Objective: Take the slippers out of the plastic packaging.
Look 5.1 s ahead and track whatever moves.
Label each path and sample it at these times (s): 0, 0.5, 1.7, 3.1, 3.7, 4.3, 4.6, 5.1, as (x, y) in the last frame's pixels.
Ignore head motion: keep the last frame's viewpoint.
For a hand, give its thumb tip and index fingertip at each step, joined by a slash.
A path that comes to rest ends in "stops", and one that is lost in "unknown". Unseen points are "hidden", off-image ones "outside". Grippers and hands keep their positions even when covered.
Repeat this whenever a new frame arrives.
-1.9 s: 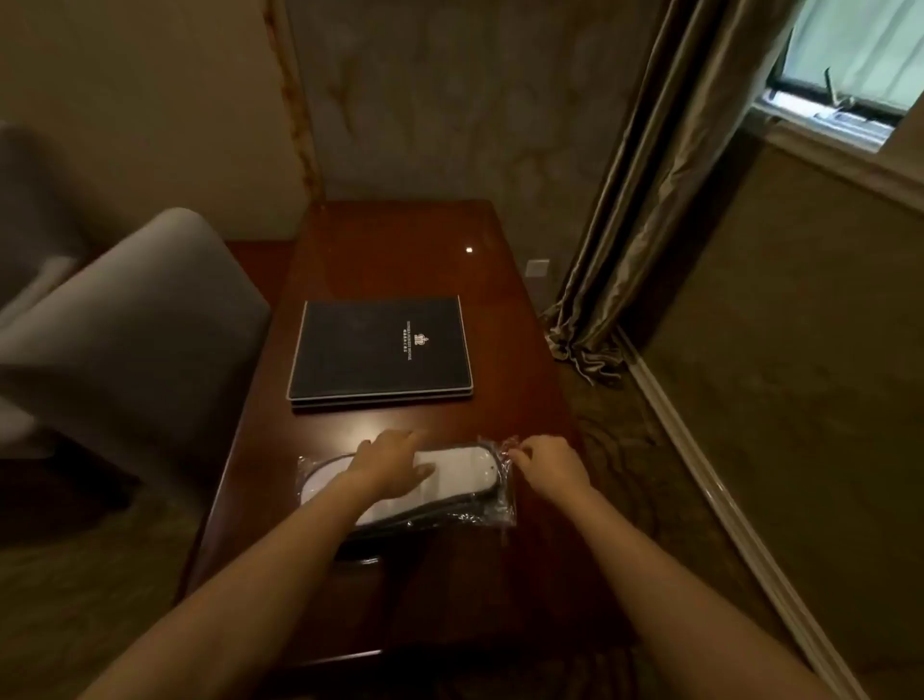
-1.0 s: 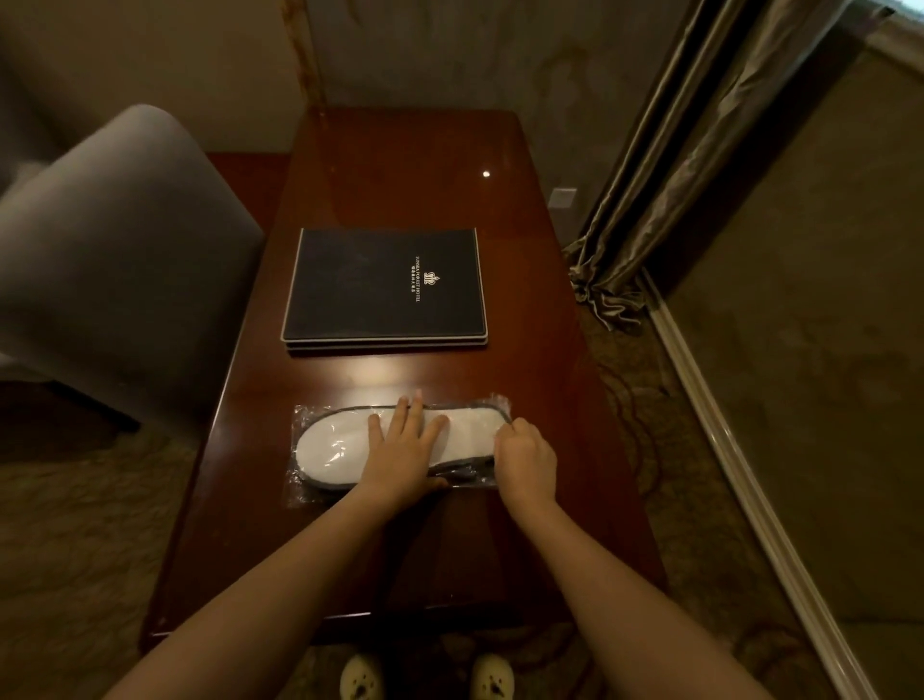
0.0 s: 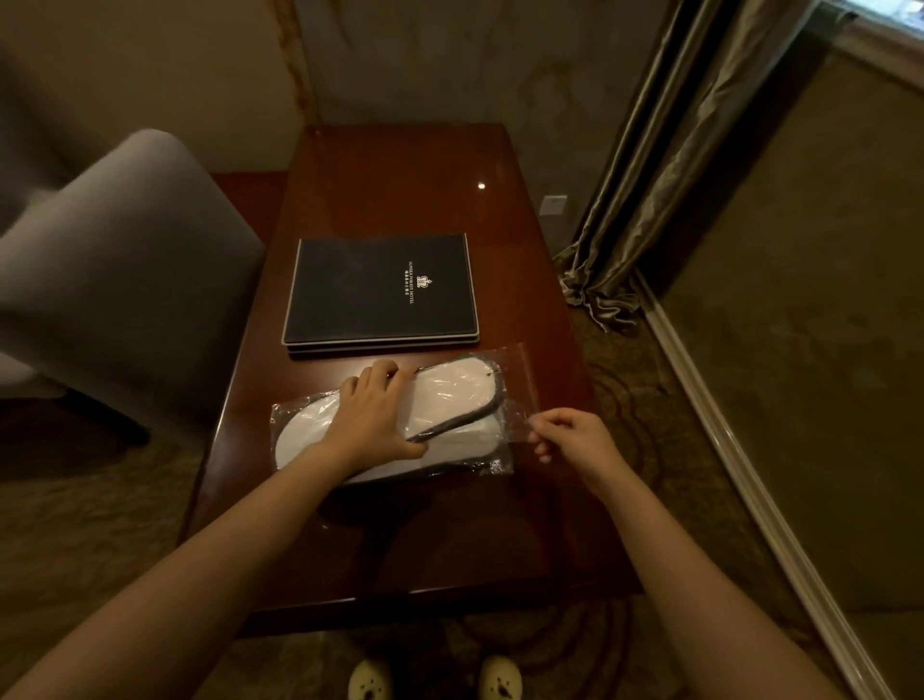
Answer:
white slipper with dark trim: (409, 410) (407, 400) (462, 318) (428, 298) (436, 305) stops
stacked pair of white slippers: (437, 450) (437, 450) (437, 450) (437, 450) (396, 366) (395, 369) (381, 373) (356, 418)
clear plastic bag: (404, 410) (393, 402) (405, 327) (371, 329) stops
clear plastic bag: (437, 459) (437, 459) (437, 459) (437, 459) (394, 361) (396, 389) (399, 386) (381, 401)
left hand: (432, 444)/(418, 361) (436, 438)/(425, 350) (417, 380)/(415, 305) (440, 372)/(414, 323) (448, 476)/(446, 394) (456, 451)/(443, 364) (441, 438)/(426, 340) (428, 434)/(412, 334)
right hand: (532, 423)/(526, 424) (493, 372)/(502, 358) (514, 303)/(515, 300) (473, 324)/(481, 323) (491, 409)/(501, 401) (517, 384)/(511, 387) (537, 365)/(532, 366) (520, 374)/(526, 354)

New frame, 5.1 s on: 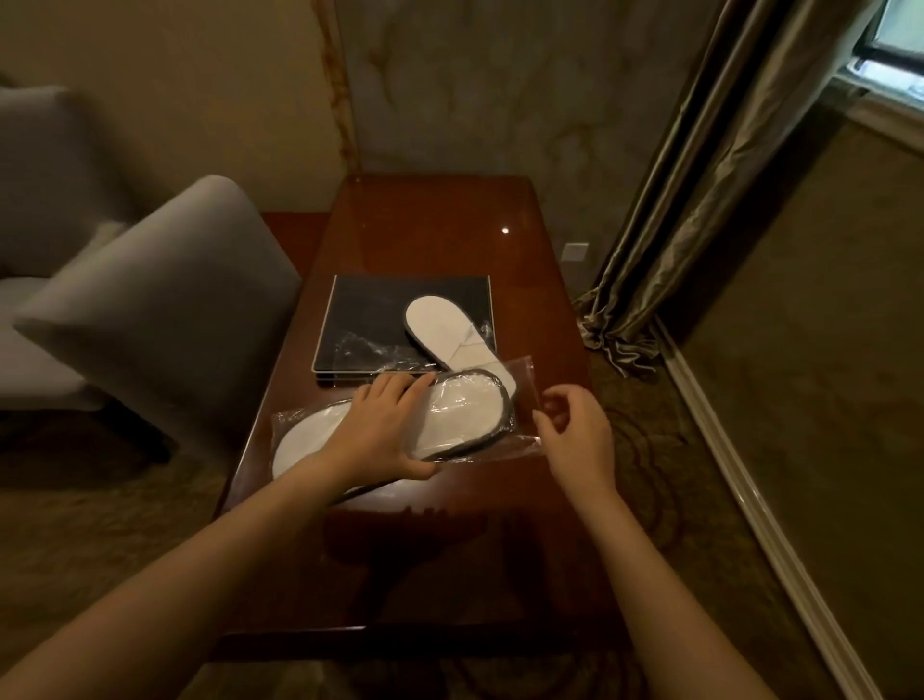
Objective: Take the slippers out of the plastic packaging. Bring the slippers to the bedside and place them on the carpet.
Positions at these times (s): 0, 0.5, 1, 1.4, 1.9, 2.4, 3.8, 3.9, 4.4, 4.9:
white slipper with dark trim: (459, 345) (459, 345) (459, 345) (459, 345) (459, 345) (459, 345) (315, 319) (245, 334) outside outside
stacked pair of white slippers: (407, 426) (426, 430) (455, 436) (518, 396) (561, 289) (534, 295) (384, 279) (322, 286) outside outside
clear plastic bag: (410, 424) (405, 431) (406, 442) (421, 418) (403, 448) (413, 460) (413, 460) (413, 460) (413, 460) hidden
left hand: (445, 464)/(435, 367) (431, 478)/(428, 367) (435, 483)/(439, 372) (441, 454)/(430, 356) (435, 468)/(432, 403) (469, 417)/(439, 412) (317, 343)/(316, 326) (254, 357)/(249, 338) outside outside
right hand: (536, 411)/(542, 393) (505, 398)/(508, 388) (475, 410)/(473, 406) (538, 372)/(536, 370) (601, 301)/(602, 298) (563, 322)/(558, 321) (427, 301)/(422, 301) (370, 303)/(368, 305) outside outside

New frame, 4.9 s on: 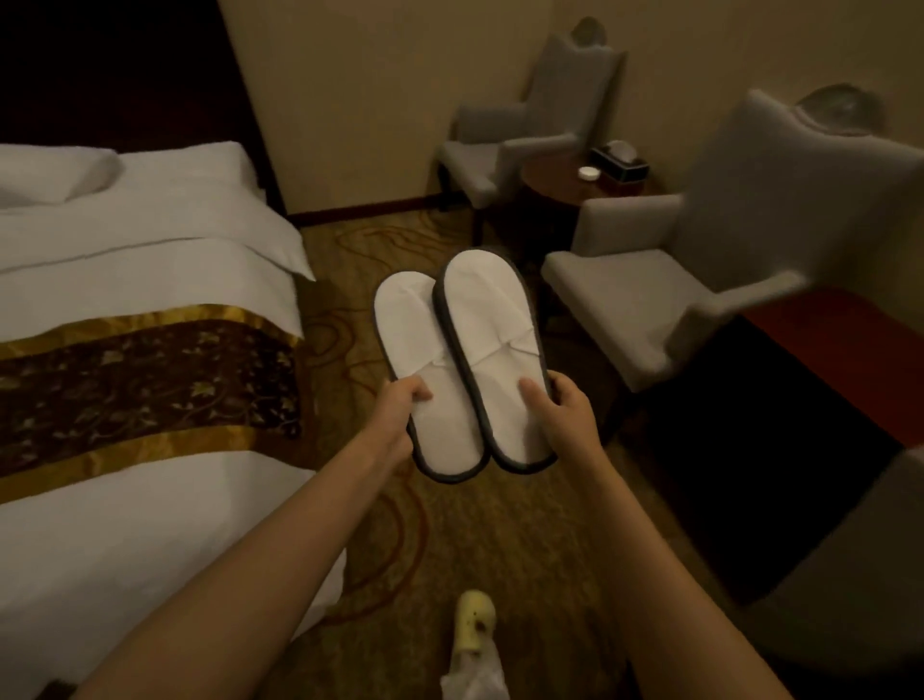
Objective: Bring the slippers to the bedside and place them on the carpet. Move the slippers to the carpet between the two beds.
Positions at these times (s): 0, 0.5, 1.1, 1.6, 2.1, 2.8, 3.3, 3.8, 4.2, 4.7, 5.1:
white slipper with dark trim: (427, 374) (357, 276) (332, 241) (330, 261) (354, 340) (367, 417) (367, 428) (365, 397) (351, 344) (275, 323) (153, 418)
stacked pair of white slippers: (495, 358) (426, 223) (365, 186) (345, 204) (357, 285) (356, 378) (356, 388) (352, 353) (352, 353) (352, 353) hidden
left hand: (432, 395)/(424, 376) (361, 295)/(347, 284) (339, 259)/(325, 256) (342, 273)/(326, 274) (360, 351)/(362, 349) (372, 424)/(368, 420) (372, 431)/(368, 439) (372, 411)/(360, 419) (353, 355)/(333, 358) (280, 342)/(245, 337) (171, 424)/(108, 436)
right hand: (523, 371)/(528, 371) (444, 256)/(446, 263) (382, 231)/(385, 236) (355, 245)/(353, 251) (364, 317)/(359, 321) (351, 395)/(346, 395) (350, 404)/(348, 403) (359, 391)/(340, 396) (341, 342)/(333, 349) (261, 314)/(251, 323) (130, 403)/(118, 418)

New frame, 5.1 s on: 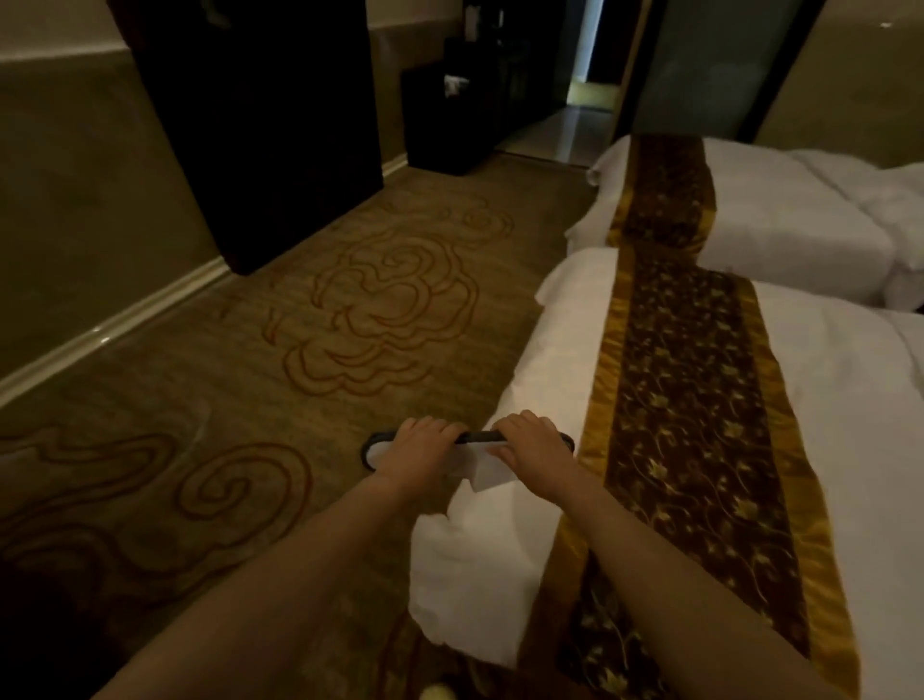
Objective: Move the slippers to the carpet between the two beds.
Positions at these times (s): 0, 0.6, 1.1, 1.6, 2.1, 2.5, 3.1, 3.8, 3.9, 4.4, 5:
white slipper with dark trim: (471, 453) (401, 297) (425, 232) (472, 181) (520, 160) (574, 167) (647, 174) (678, 273) (673, 290) (673, 331) (672, 329)
left hand: (451, 462)/(466, 420) (382, 287)/(391, 278) (412, 225)/(422, 219) (462, 175)/(469, 173) (514, 154)/(520, 155) (571, 161)/(576, 165) (649, 170)/(654, 177) (674, 272)/(676, 276) (672, 285)/(671, 294) (648, 314)/(647, 321) (659, 309)/(659, 315)
right hand: (491, 440)/(492, 433) (413, 283)/(416, 282) (435, 222)/(439, 225) (481, 172)/(483, 175) (528, 153)/(532, 157) (582, 161)/(587, 166) (655, 170)/(660, 175) (672, 267)/(691, 281) (667, 284)/(684, 296) (667, 330)/(684, 339) (652, 315)/(661, 315)

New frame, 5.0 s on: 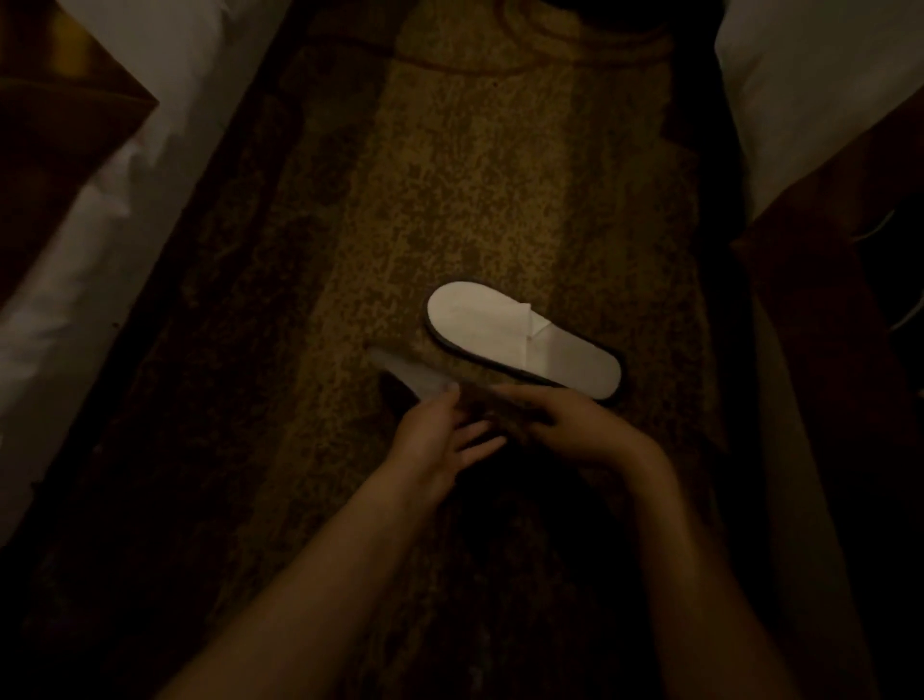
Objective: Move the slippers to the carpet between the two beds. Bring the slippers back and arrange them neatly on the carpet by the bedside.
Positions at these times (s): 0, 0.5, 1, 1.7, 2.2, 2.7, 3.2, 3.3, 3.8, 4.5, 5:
white slipper with dark trim: (469, 398) (494, 477) (511, 497) (506, 495) (506, 495) (506, 496) (498, 494) (498, 494) (498, 494) (498, 494) hidden
left hand: (460, 385)/(471, 386) (411, 438)/(396, 413) (425, 451)/(405, 422) (458, 349)/(446, 304) (435, 396)/(411, 354) (447, 468)/(419, 427) (396, 483)/(364, 437) (388, 513)/(351, 445) unknown
right hand: (512, 429)/(485, 381) (538, 472)/(542, 457) (607, 505)/(617, 496) (611, 387)/(617, 356) (660, 432)/(651, 430) (595, 449)/(628, 434) (563, 512)/(611, 480) (576, 563)/(629, 514) unknown

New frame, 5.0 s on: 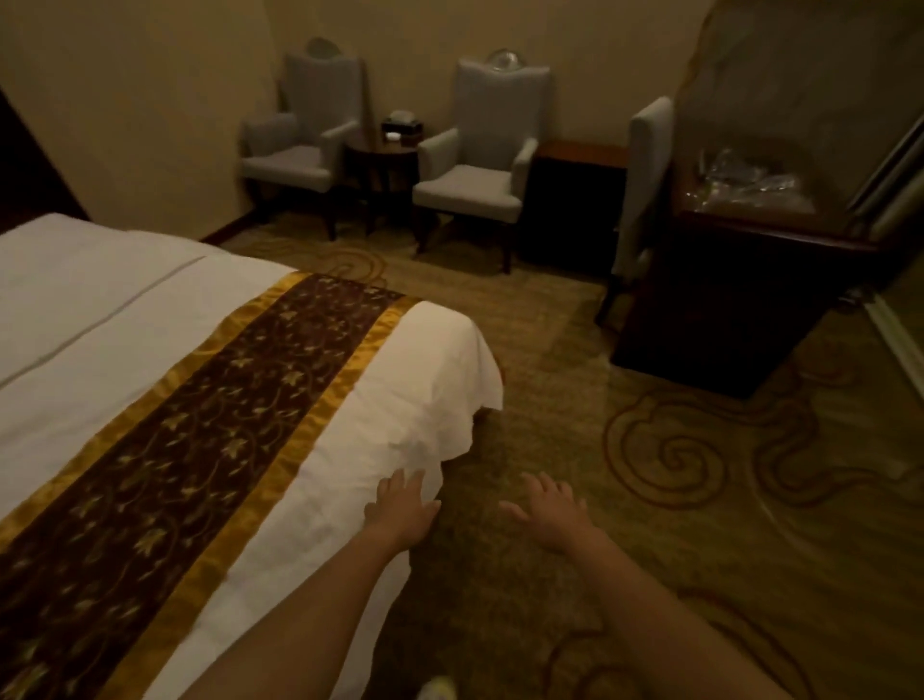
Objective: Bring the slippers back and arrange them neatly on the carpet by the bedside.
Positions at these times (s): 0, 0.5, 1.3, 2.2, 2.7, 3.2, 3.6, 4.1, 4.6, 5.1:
left hand: (438, 495)/(421, 465) (514, 355)/(502, 349) (511, 244)/(496, 249) (439, 195)/(429, 205) (393, 201)/(385, 214) (375, 215)/(375, 230) (369, 216)/(373, 227) (387, 278)/(391, 288) (387, 335)/(391, 345) (382, 337)/(387, 347)
right hand: (501, 498)/(524, 470) (553, 350)/(570, 347) (545, 229)/(550, 233) (455, 178)/(454, 182) (392, 180)/(385, 185) (354, 190)/(346, 200) (350, 205)/(342, 216) (366, 276)/(359, 285) (376, 331)/(367, 340) (378, 334)/(365, 345)

